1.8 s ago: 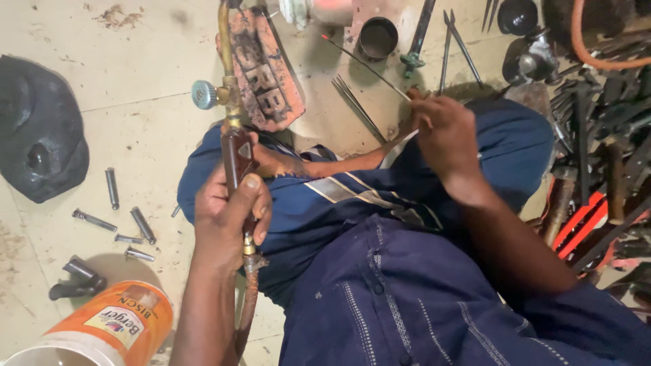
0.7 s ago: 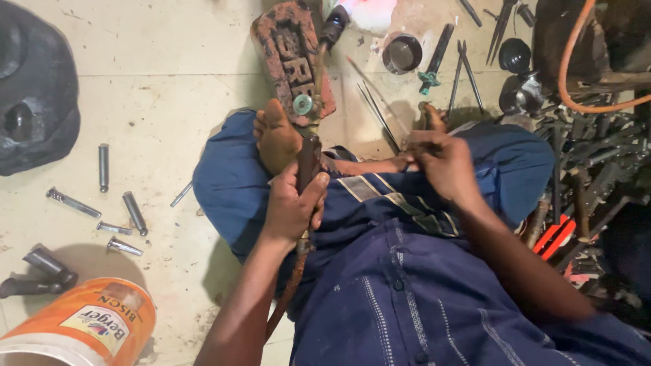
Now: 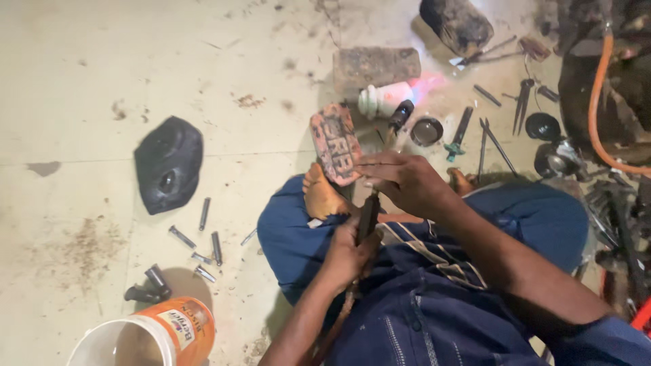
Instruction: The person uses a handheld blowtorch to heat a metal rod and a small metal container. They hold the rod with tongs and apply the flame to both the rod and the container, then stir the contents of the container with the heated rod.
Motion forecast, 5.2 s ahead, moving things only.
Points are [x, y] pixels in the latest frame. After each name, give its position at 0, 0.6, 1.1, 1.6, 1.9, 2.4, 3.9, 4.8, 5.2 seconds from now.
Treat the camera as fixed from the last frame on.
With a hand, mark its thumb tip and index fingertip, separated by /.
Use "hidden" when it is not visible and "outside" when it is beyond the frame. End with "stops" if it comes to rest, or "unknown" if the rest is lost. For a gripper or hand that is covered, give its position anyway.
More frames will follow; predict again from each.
brass blowtorch with brown handle: [376, 188] [331, 176] [203, 159] [206, 166] [210, 165] [214, 160] [218, 158] [220, 153] [221, 151]
long thin metal rod: [392, 165] [393, 171] [374, 132] [363, 116] stops
dark metal tongs: [490, 144] [490, 144] [490, 144] [447, 74] [445, 76] [448, 75] [385, 46] stops
white ceramic insulator-shaped holder: [387, 99] [387, 99] [387, 99] [387, 99] [387, 99] [387, 99] [340, 20] [336, 32] [340, 36]
left hand: [382, 231]/[380, 228] [348, 213]/[345, 203] [243, 183]/[231, 174] [239, 189]/[231, 181] [241, 188]/[233, 179] [243, 184]/[236, 176] [244, 180]/[240, 176] [245, 174]/[242, 171] [246, 173]/[244, 170]
right hand: [373, 186]/[359, 170] [393, 175]/[397, 151] [387, 160]/[386, 155] [444, 95]/[453, 86] [439, 98]/[451, 83] [440, 88]/[440, 95] [401, 70]/[388, 56] [402, 77]/[394, 57] [403, 71]/[395, 61]

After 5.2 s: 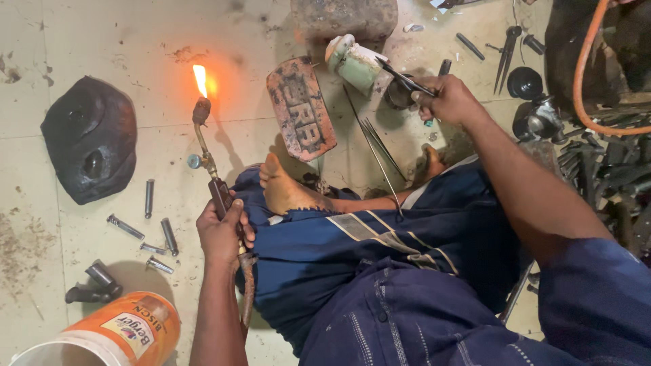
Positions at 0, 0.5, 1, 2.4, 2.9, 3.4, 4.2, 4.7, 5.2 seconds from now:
dark metal tongs: [409, 81] [416, 78] [419, 86] [400, 95] [423, 88] [408, 101] [408, 118] [400, 107] [430, 72]
white ceramic insulator-shaped holder: [356, 64] [359, 61] [362, 63] [362, 61] [371, 61] [363, 67] [363, 67] [363, 67] [376, 54]
right hand: [414, 97]/[407, 84] [421, 90]/[413, 83] [427, 88]/[424, 88] [401, 113]/[403, 116] [429, 95]/[423, 104] [416, 106]/[410, 111] [420, 142]/[428, 133] [411, 124]/[418, 119] [441, 82]/[440, 93]

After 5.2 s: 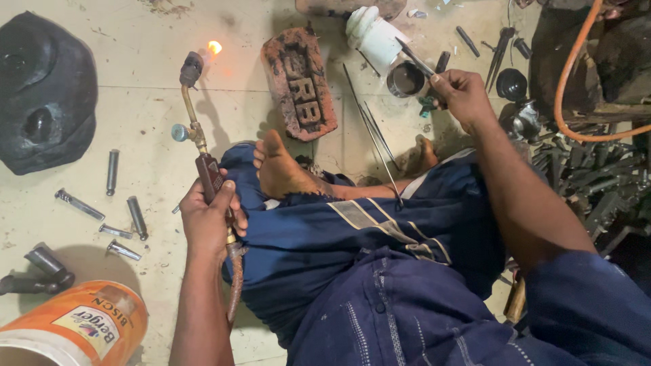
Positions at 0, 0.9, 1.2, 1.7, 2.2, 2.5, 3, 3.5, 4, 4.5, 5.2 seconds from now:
brass blowtorch with brown handle: [202, 150] [200, 150] [201, 151] [188, 154] [220, 148] [222, 149] [227, 143] [224, 143] [221, 142] stops
dark metal tongs: [423, 67] [423, 67] [424, 69] [435, 73] [400, 77] [375, 79] [372, 77] [368, 78] [367, 81] [362, 80] [369, 98]
white ceramic insulator-shaped holder: [376, 40] [367, 44] [368, 33] [412, 6] [358, 15] [330, 29] [329, 25] [325, 24] [325, 28] [321, 28] [325, 35]
left hand: [232, 182]/[230, 174] [229, 183]/[225, 174] [230, 184]/[226, 175] [212, 189]/[209, 180] [228, 189]/[227, 180] [230, 192]/[230, 181] [233, 188]/[233, 178] [231, 185]/[229, 175] [226, 184]/[225, 176] stops
right hand: [433, 78]/[431, 89] [424, 80]/[425, 92] [425, 86]/[418, 91] [414, 93]/[411, 88] [384, 93]/[382, 87] [363, 94]/[363, 96] [359, 95]/[357, 94] [354, 97]/[350, 96] [350, 98]/[347, 103] [349, 100]/[342, 99] [360, 111]/[353, 102]

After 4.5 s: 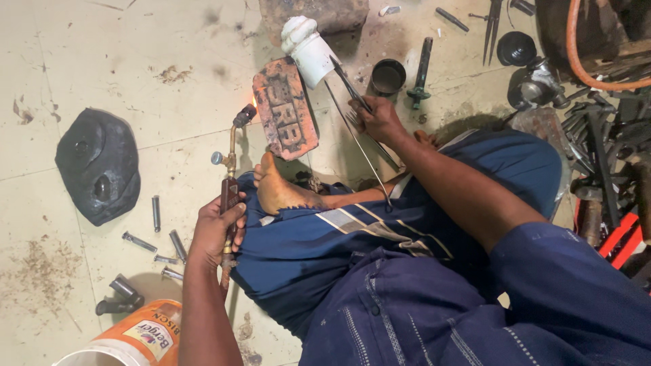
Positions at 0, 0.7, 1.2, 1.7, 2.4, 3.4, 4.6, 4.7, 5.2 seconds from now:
brass blowtorch with brown handle: [231, 174] [229, 174] [227, 168] [248, 150] [245, 157] stops
dark metal tongs: [352, 87] [363, 102] [382, 121] [378, 122] [374, 126] stops
white ceramic insulator-shaped holder: [310, 50] [315, 67] stops
small round metal cup: [388, 77] [388, 77] [388, 77] [388, 77] [388, 77] [399, 124] [282, 230] [287, 227] [285, 232]
long steel tweezers: [374, 142] [374, 142] [374, 142] [374, 142] [385, 124] [420, 92] [250, 213] [252, 219] [277, 251]
left hand: [244, 207]/[245, 200] [244, 207]/[244, 199] [240, 203]/[241, 192] [257, 181]/[259, 176] [233, 184]/[216, 170] [310, 222]/[299, 206] [316, 241]/[255, 205] [321, 238]/[258, 204] [328, 233]/[264, 209]
right hand: [356, 106]/[351, 106] [368, 114]/[363, 106] [389, 133]/[389, 125] [384, 140]/[382, 129] [388, 131]/[392, 129] [416, 117]/[426, 111] [358, 185]/[351, 169] [351, 194]/[347, 179] [405, 204]/[402, 199]

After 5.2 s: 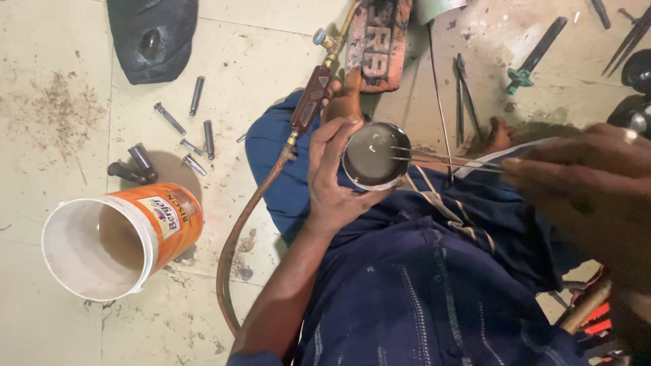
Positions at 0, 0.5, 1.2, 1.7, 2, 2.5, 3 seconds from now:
small round metal cup: [375, 156] [369, 157] [370, 186] [357, 181] [404, 150] [491, 141] [519, 60]
long steel tweezers: [453, 161] [430, 166] [447, 186] [413, 181] [511, 83] [543, 141] [546, 59]
left hand: [399, 177]/[356, 123] [396, 179]/[349, 125] [373, 238]/[361, 150] [362, 223]/[356, 139] [411, 187]/[401, 115] [488, 177]/[498, 94] [362, 181]/[344, 131]
right hand: [510, 179]/[506, 173] [476, 215]/[461, 183] [522, 197]/[520, 181] [465, 203]/[471, 189] [568, 136]/[547, 134] [514, 137]/[517, 130] [530, 70]/[545, 73]

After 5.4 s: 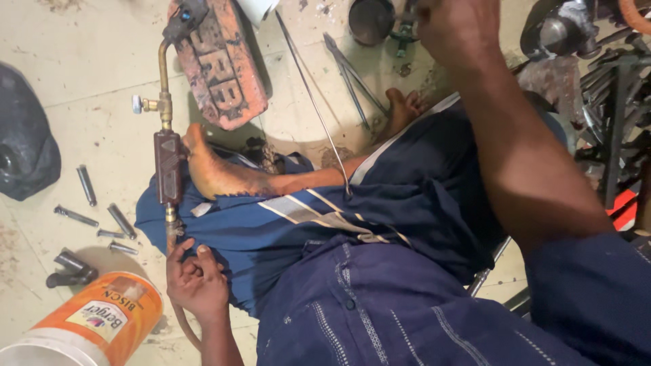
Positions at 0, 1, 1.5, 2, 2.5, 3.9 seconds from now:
small round metal cup: [370, 19] [370, 19] [370, 19] [375, 26] [336, 26] [218, 104]
long steel tweezers: hidden [412, 8] outside outside outside [271, 106]
left hand: [205, 247]/[192, 240] [209, 245]/[197, 239] [210, 242]/[198, 236] [211, 240]/[200, 234] [215, 234]/[208, 227] [265, 118]/[191, 80]

